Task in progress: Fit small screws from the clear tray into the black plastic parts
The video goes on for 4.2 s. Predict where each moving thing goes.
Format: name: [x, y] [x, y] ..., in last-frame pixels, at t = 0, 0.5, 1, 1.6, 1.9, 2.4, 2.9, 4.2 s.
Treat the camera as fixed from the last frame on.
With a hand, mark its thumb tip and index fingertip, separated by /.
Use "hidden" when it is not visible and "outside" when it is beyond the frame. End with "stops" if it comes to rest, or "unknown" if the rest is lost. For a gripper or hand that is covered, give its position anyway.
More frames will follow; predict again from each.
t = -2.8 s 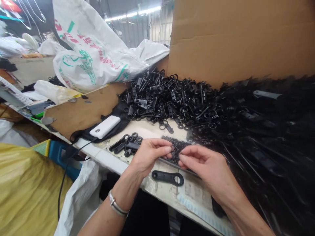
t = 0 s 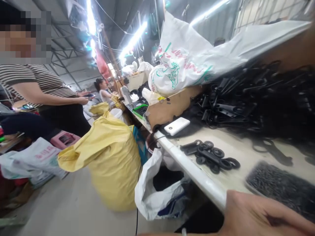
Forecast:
black plastic link with ring end: [292, 234] [292, 234] [292, 234] outside outside outside outside outside

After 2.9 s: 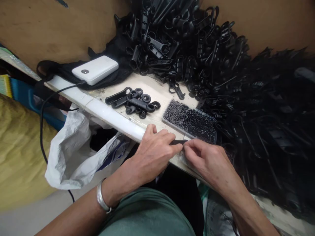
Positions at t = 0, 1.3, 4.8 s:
black plastic link with ring end: [175, 142] [191, 144] [229, 165]
left hand: [172, 147]/[179, 150] [179, 150]/[194, 149] [146, 91]/[150, 98]
right hand: [187, 147]/[186, 155] [213, 148]/[200, 138] [236, 135]/[225, 129]

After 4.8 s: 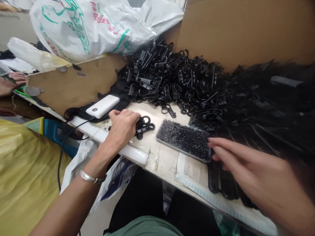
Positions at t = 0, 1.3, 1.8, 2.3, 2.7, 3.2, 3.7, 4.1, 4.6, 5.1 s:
left hand: [137, 119]/[142, 123] [161, 125]/[163, 130] [181, 134]/[182, 139] [167, 134]/[166, 140] [163, 132]/[164, 137] [164, 129]/[164, 135] [169, 125]/[170, 129] [166, 127]/[167, 131] [168, 126]/[172, 131] [175, 128]/[176, 131]
right hand: [213, 149]/[206, 144] [191, 141]/[188, 142] [197, 142]/[194, 141] [194, 144]/[193, 143] [194, 144]/[192, 144] [193, 144]/[192, 144] [194, 145]/[192, 146] [193, 145]/[191, 146] [190, 142]/[187, 144] [194, 142]/[191, 143]

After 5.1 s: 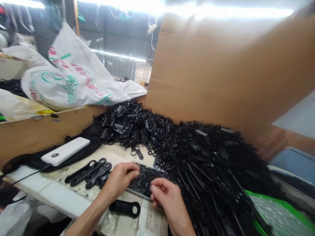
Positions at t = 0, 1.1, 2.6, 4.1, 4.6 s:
black plastic link with ring end: [125, 208] [125, 208] [125, 208] [131, 214] [132, 214]
left hand: [138, 173]/[140, 176] [147, 195]/[145, 187] [140, 199]/[146, 185] [128, 224]/[131, 217] [127, 223]/[134, 217]
right hand: [149, 186]/[150, 188] [148, 194]/[148, 192] [146, 197]/[143, 200] [140, 219]/[140, 232] [140, 218]/[142, 233]

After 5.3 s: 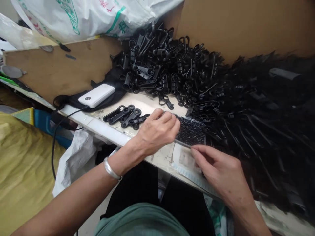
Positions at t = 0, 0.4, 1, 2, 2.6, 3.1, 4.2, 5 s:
black plastic link with ring end: [169, 130] [170, 116] [166, 138] [167, 145] stops
left hand: [172, 125]/[174, 126] [164, 125]/[168, 122] [160, 140]/[165, 136] [164, 147]/[167, 144] [157, 125]/[157, 129] [164, 126]/[165, 130] [173, 135]/[175, 134] [186, 141]/[181, 137]
right hand: [196, 151]/[191, 150] [197, 148]/[192, 149] [187, 142]/[181, 143] [189, 136]/[186, 135] [172, 129]/[171, 131] [173, 125]/[174, 131] [191, 137]/[192, 142] [189, 138]/[186, 137]

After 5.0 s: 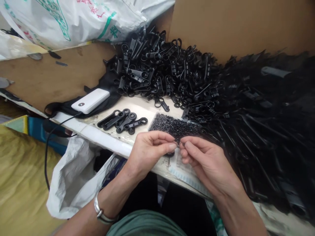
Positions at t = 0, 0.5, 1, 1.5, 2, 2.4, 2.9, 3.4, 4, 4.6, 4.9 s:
black plastic link with ring end: [170, 153] [170, 153] [167, 152] [165, 152] [163, 151] [165, 158] [164, 158] stops
left hand: [180, 146]/[175, 141] [180, 147]/[175, 142] [181, 150]/[177, 145] [175, 150]/[180, 150] [160, 155]/[168, 145] [158, 163]/[164, 158] [158, 163]/[163, 161] [158, 162]/[161, 162] [157, 163]/[167, 163] [159, 164]/[166, 166] [160, 163]/[162, 170]
right hand: [183, 142]/[181, 141] [182, 144]/[182, 143] [180, 147]/[179, 151] [183, 150]/[177, 153] [185, 151]/[182, 154] [181, 159]/[177, 163] [177, 161]/[176, 166] [175, 162]/[176, 172] [175, 160]/[179, 172] [177, 161]/[178, 170] [172, 161]/[171, 172]

